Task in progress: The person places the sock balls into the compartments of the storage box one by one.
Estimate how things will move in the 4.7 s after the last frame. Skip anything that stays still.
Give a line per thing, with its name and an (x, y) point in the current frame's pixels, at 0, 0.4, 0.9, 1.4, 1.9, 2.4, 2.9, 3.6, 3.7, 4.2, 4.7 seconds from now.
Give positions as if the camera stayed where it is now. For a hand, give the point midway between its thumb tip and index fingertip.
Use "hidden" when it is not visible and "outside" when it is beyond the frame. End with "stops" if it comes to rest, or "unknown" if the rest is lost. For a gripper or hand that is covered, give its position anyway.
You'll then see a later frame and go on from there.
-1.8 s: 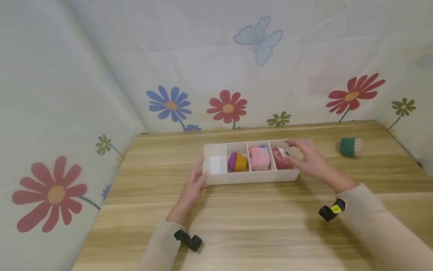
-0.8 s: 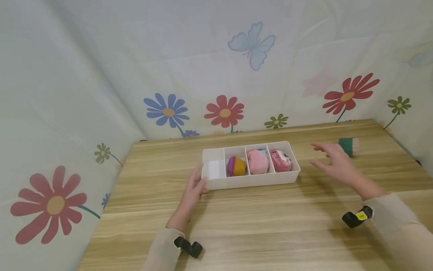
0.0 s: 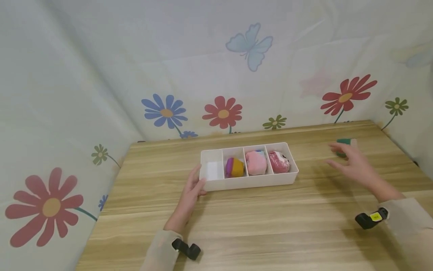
green and beige sock ball: (345, 146) (345, 146) (345, 146) (345, 146) (345, 147) (344, 145) (343, 147) (341, 147) (341, 147) (337, 147) (331, 145)
right hand: (320, 152) (330, 150) (338, 146) (340, 144) (338, 142) (334, 143) (332, 148) (331, 148) (331, 148) (327, 148) (320, 147)

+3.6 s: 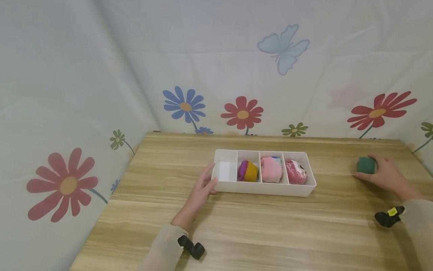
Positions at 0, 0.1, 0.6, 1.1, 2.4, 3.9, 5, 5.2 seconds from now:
green and beige sock ball: (367, 165) (366, 165) (362, 164) (355, 162) (333, 150) (289, 147) (251, 150) (247, 151)
right hand: (354, 164) (353, 163) (349, 163) (342, 161) (321, 148) (278, 146) (241, 150) (237, 150)

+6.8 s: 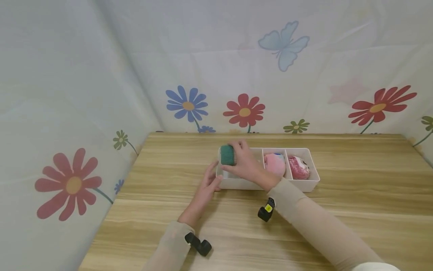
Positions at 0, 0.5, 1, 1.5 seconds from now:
green and beige sock ball: (228, 155) (226, 157) (227, 166) (228, 167)

